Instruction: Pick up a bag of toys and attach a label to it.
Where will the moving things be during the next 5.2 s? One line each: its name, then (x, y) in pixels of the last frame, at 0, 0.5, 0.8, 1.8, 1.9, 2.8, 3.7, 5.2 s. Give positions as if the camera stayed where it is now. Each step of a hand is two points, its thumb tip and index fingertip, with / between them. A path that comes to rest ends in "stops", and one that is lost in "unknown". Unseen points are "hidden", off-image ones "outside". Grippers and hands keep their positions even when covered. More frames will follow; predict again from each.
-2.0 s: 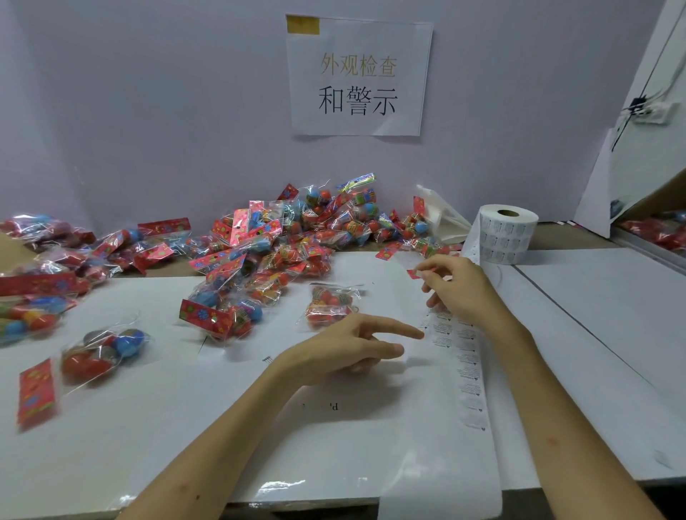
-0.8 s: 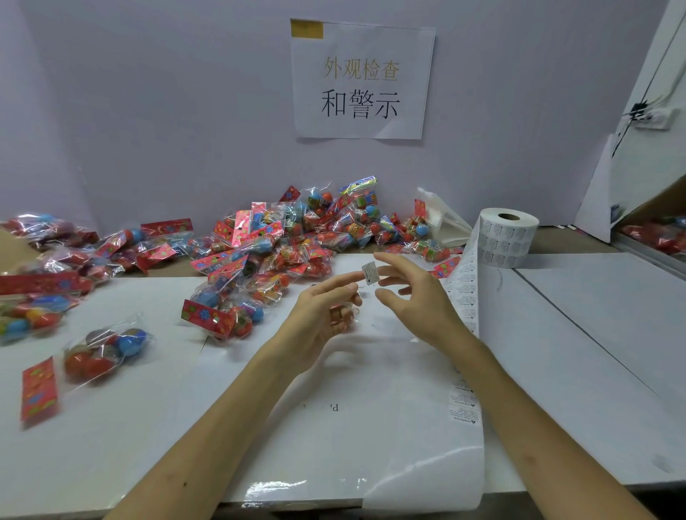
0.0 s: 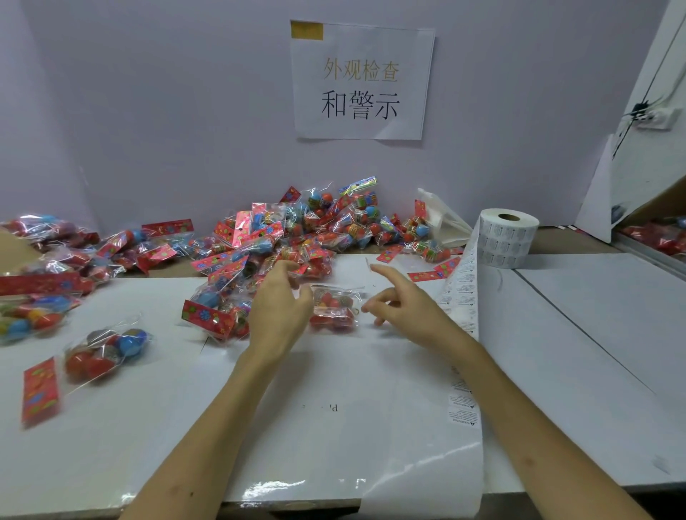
toy bag with shiny blue-green header: (333, 308) (331, 283) (326, 292) (302, 270) (299, 268) (293, 266) (295, 264) (335, 275)
small white label: (369, 264) (366, 259) (365, 255) (344, 264) (339, 266) (329, 277) (335, 280) (357, 294)
left hand: (306, 281)/(295, 261) (325, 297)/(298, 274) (327, 307)/(328, 288) (328, 283)/(319, 271) (323, 280)/(310, 267) (322, 276)/(309, 266) (325, 277)/(306, 271) (364, 292)/(334, 264)
right hand: (367, 302)/(367, 266) (358, 302)/(366, 260) (361, 296)/(365, 259) (367, 286)/(347, 269) (365, 288)/(341, 273) (355, 297)/(332, 280) (354, 298)/(339, 283) (359, 282)/(362, 289)

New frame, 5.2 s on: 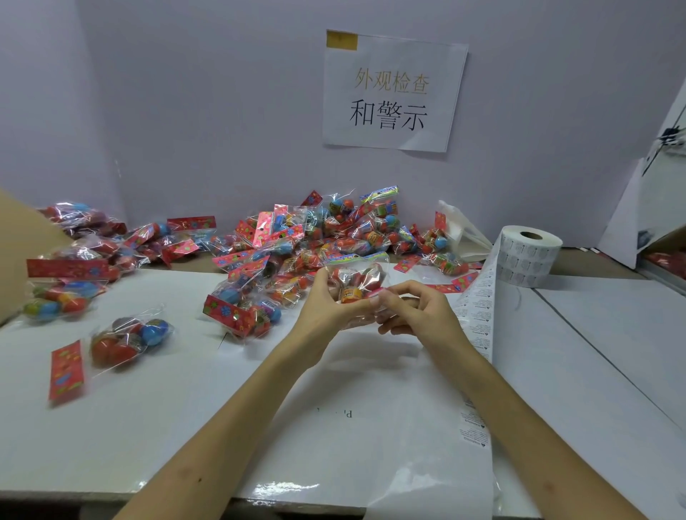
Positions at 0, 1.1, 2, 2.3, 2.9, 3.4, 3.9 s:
toy bag with shiny blue-green header: (357, 281) (351, 282) (354, 277) (357, 279) (363, 283) (361, 284) (366, 298)
small white label: (376, 301) (378, 303) (379, 304) (383, 301) (379, 305) (378, 303) (379, 338)
left hand: (385, 300)/(355, 271) (370, 292)/(348, 269) (384, 301)/(352, 270) (381, 302)/(358, 271) (384, 319)/(362, 275) (384, 311)/(363, 276) (377, 303)/(374, 292)
right hand: (379, 290)/(381, 297) (369, 304)/(373, 294) (380, 292)/(377, 292) (388, 289)/(381, 299) (382, 291)/(387, 302) stops

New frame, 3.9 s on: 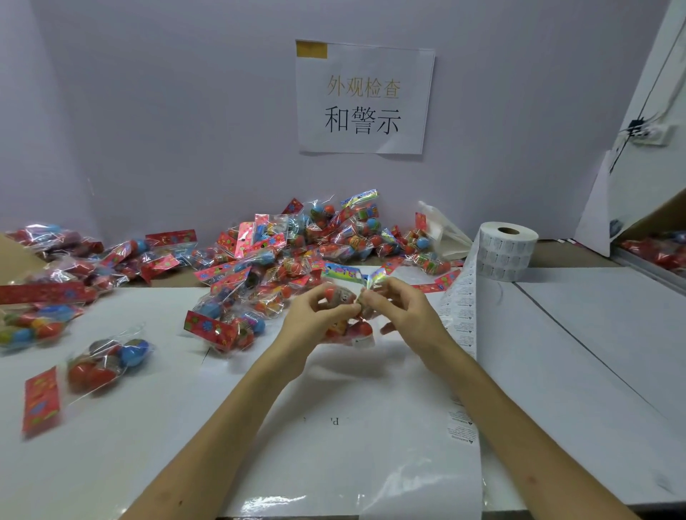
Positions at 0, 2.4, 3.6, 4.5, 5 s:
white label backing strip: (437, 395) (450, 353) (454, 371) stops
bunch of bagged colorful toys: (297, 256) (297, 256) (285, 250) (306, 284) (338, 303)
left hand: (359, 307)/(355, 297) (347, 298)/(353, 299) (290, 287)/(252, 236) (313, 306)/(287, 257) (308, 298)/(285, 262)
right hand: (363, 292)/(364, 293) (497, 235)/(486, 229) (299, 250)/(319, 210) (335, 282)/(322, 274) (363, 273)/(363, 253)

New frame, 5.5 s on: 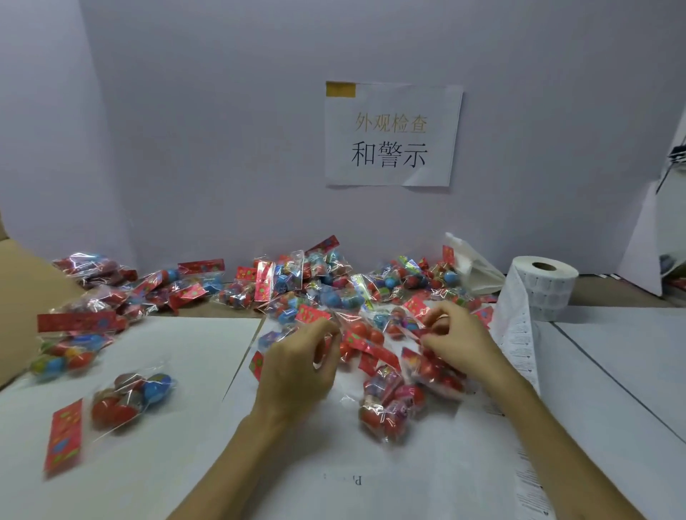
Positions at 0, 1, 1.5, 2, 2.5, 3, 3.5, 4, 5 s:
white label backing strip: (495, 434) (495, 434) (495, 434) (495, 434) (491, 429) (452, 418) (437, 402) (431, 409) (422, 409)
toy bag with red header: hidden (422, 347) (412, 353) (430, 344) (436, 360) (398, 343) (392, 360) stops
bunch of bagged colorful toys: (364, 354) (363, 366) (363, 366) (363, 366) (363, 366) (327, 339) (327, 347) stops
left hand: (336, 341)/(336, 337) (404, 328)/(401, 328) (397, 329)/(398, 330) (421, 332)/(413, 322) (425, 357)/(416, 344) (372, 331)/(332, 295) (434, 357)/(405, 322) (421, 376)/(411, 329) (411, 374)/(413, 325)
right hand: (420, 339)/(422, 325) (419, 306)/(408, 300) (405, 330)/(403, 331) (421, 315)/(414, 322) (486, 319)/(511, 296) (443, 342)/(442, 343) (449, 313)/(445, 318) (459, 307)/(481, 286) (419, 335)/(423, 332)

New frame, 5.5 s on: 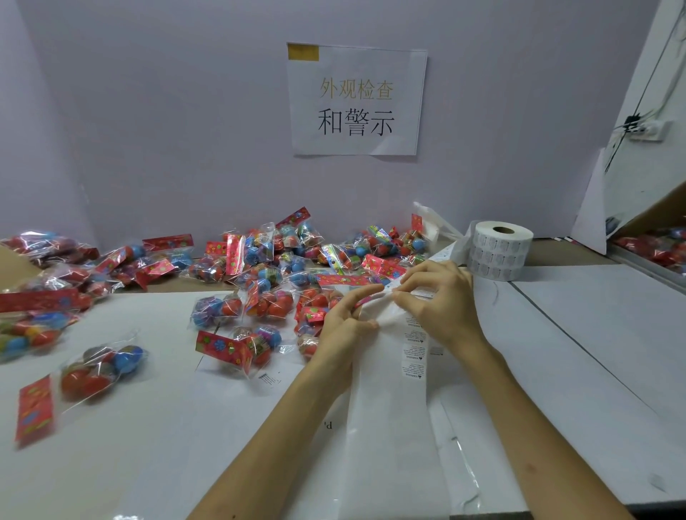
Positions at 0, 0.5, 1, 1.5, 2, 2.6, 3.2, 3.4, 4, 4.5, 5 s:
white label backing strip: (391, 365) (397, 373) (443, 393) (431, 399) stops
toy bag with red header: (341, 293) (341, 293) (341, 293) (341, 293) (341, 293) (341, 293) (357, 315) (359, 313) (369, 281) (337, 279) (315, 279)
small white label: (392, 287) (429, 267) (438, 274) (391, 282) (384, 283) (380, 291) (375, 271) (375, 276) (416, 247) (394, 245) (359, 273)
left hand: (375, 335)/(387, 291) (385, 341)/(391, 301) (420, 358)/(428, 366) (382, 298)/(397, 287) (380, 293)/(389, 290) (365, 290)/(387, 292) (324, 293)/(336, 282) (325, 295)/(336, 283) (345, 275)/(328, 274) (357, 288)/(351, 286) (344, 284)/(338, 288)
right hand: (393, 293)/(397, 296) (432, 265)/(431, 272) (436, 269)/(437, 272) (397, 276)/(392, 289) (376, 297)/(381, 280) (387, 294)/(391, 291) (366, 325)/(372, 265) (363, 330)/(371, 272) (382, 286)/(416, 247) (399, 270)/(394, 248) (389, 276)/(364, 274)

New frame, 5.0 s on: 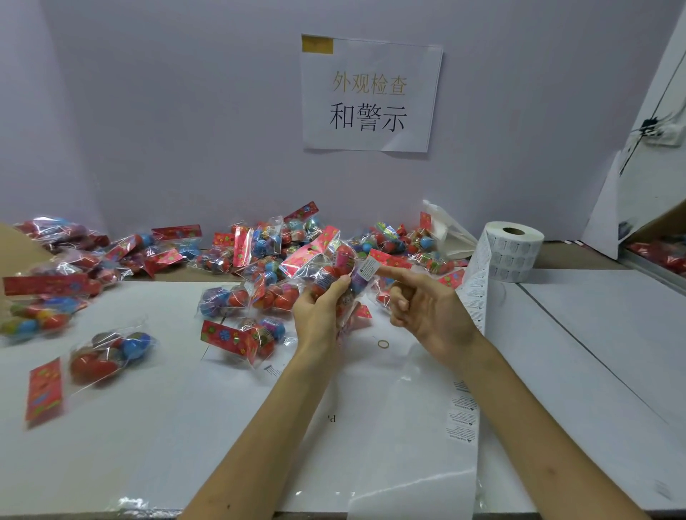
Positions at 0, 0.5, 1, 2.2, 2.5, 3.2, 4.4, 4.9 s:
toy bag with red header: (328, 270) (326, 269) (324, 271) (358, 266) (360, 263) (363, 267) stops
small white label: (368, 268) (361, 275) (358, 276) (385, 286) (385, 285) (385, 290) (379, 285) (381, 283)
left hand: (351, 279)/(345, 283) (350, 276)/(344, 278) (349, 274)/(339, 279) (372, 280)/(359, 275) (385, 285)/(366, 277) (378, 287)/(361, 274) (381, 290)/(364, 274) (383, 294)/(363, 273)
right hand: (398, 272)/(372, 269) (389, 280)/(365, 272) (374, 295)/(365, 271) (394, 271)/(383, 280) (386, 277)/(385, 275) (386, 281)/(386, 289) (386, 278)/(383, 275) (384, 283)/(383, 273)

